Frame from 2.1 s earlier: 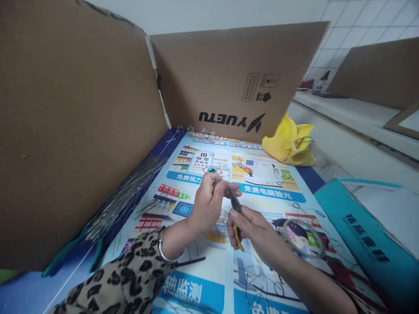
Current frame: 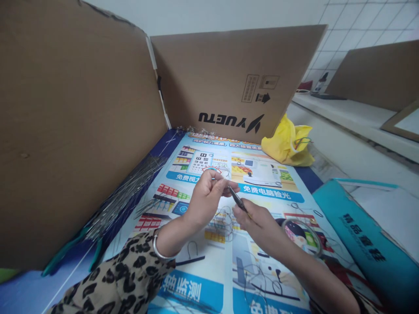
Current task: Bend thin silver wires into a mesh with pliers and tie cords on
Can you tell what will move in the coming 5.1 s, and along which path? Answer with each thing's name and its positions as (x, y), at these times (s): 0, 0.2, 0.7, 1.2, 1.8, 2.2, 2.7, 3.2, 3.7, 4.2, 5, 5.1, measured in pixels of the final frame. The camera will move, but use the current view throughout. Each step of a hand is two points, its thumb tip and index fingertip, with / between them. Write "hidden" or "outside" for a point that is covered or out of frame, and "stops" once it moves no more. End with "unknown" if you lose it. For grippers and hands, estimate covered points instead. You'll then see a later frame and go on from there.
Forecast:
left hand: (227, 179)/(222, 180) (229, 180)/(222, 181) (227, 181)/(221, 181) (229, 181)/(227, 177) (226, 178)/(226, 184) (223, 177)/(225, 182) (226, 180)/(229, 188) (227, 183)/(228, 191) (225, 183)/(226, 189) (225, 179)/(224, 185) (226, 182)/(225, 189) (226, 182)/(224, 190)
right hand: (234, 206)/(241, 218) (234, 206)/(241, 218) (234, 210)/(237, 229) (237, 206)/(239, 222) stops

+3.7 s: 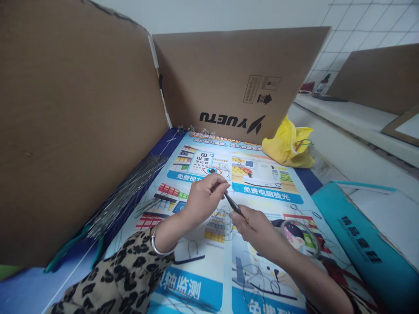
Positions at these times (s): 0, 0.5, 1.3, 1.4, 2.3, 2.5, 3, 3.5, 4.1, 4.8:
left hand: (226, 184)/(227, 190) (226, 180)/(225, 186) (227, 183)/(226, 190) (227, 183)/(225, 191) (220, 198)/(220, 206) (222, 198)/(223, 204) (223, 186)/(227, 192) (222, 190)/(227, 195) (221, 190)/(224, 195) (217, 188)/(217, 195)
right hand: (231, 212)/(239, 226) (233, 211)/(240, 224) (233, 209)/(239, 222) (233, 210)/(240, 223) (233, 217)/(244, 226) (234, 216)/(246, 225) (235, 207)/(243, 219) stops

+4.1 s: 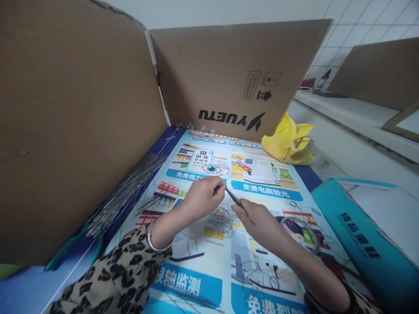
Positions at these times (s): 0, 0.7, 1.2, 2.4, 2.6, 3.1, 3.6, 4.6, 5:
yellow-handled pliers: (235, 199) (232, 202) (233, 202) (253, 220) (253, 221) (253, 222) (251, 222) (247, 220) (246, 216)
left hand: (220, 188)/(224, 192) (216, 186)/(216, 193) (213, 192)/(213, 194) (214, 225)/(216, 197) (213, 231)/(222, 198) (218, 203)/(214, 189) (226, 213)/(235, 205) (225, 206)/(226, 211) (227, 206)/(229, 209)
right hand: (233, 205)/(243, 217) (235, 209)/(242, 215) (235, 208)/(241, 208) (247, 223)/(256, 228) (248, 224)/(256, 228) (247, 223)/(254, 228) (246, 223)/(253, 228) (247, 222)/(252, 225) (244, 220)/(251, 222)

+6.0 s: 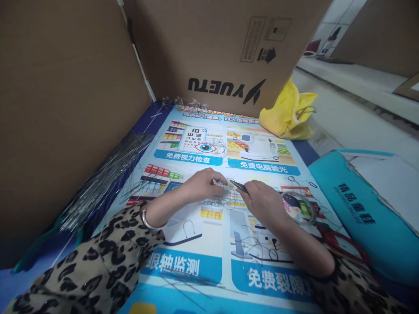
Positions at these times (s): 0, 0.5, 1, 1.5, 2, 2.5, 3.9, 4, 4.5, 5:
left hand: (224, 190)/(227, 185) (222, 188)/(226, 191) (223, 190)/(225, 193) (221, 191)/(224, 195) (220, 189)/(224, 194) (220, 191)/(223, 194) (218, 186)/(220, 188) stops
right hand: (239, 191)/(246, 192) (240, 191)/(247, 193) (241, 191)/(247, 192) (243, 192)/(248, 194) (246, 191)/(250, 194) (248, 191)/(252, 195) (252, 190)/(254, 194) (254, 189)/(255, 194) (250, 186)/(252, 190) (253, 185)/(254, 191)

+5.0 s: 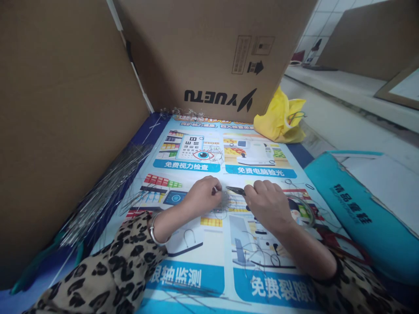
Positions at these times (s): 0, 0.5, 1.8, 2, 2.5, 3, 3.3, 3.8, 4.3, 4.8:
right hand: (251, 190)/(252, 196) (251, 190)/(251, 195) (251, 191)/(252, 196) (251, 191)/(251, 197) (251, 190)/(251, 196) (251, 189)/(250, 191) (251, 190)/(250, 192) (244, 193)/(248, 195) (240, 194)/(246, 195) (240, 195)/(246, 195)

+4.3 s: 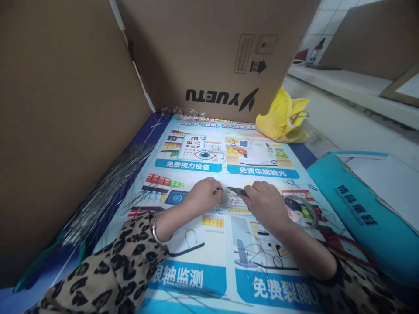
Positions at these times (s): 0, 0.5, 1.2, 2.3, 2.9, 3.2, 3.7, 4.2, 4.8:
yellow-handled pliers: (240, 192) (240, 192) (248, 190) (241, 196) (240, 195) (240, 194) (238, 197) (232, 196) (232, 191)
left hand: (217, 192)/(223, 195) (218, 192)/(224, 196) (219, 192)/(224, 196) (223, 196)/(224, 203) (222, 197)/(221, 204) (219, 196)/(222, 201) (220, 198)/(224, 203) (219, 201)/(222, 204) (216, 195)/(219, 200)
right hand: (242, 194)/(248, 195) (242, 195)/(248, 196) (250, 192)/(251, 189) (250, 193)/(248, 191) (248, 191)/(246, 192) (245, 196)/(244, 195) (246, 197)/(244, 195) (247, 190)/(242, 189) (246, 188)/(242, 187)

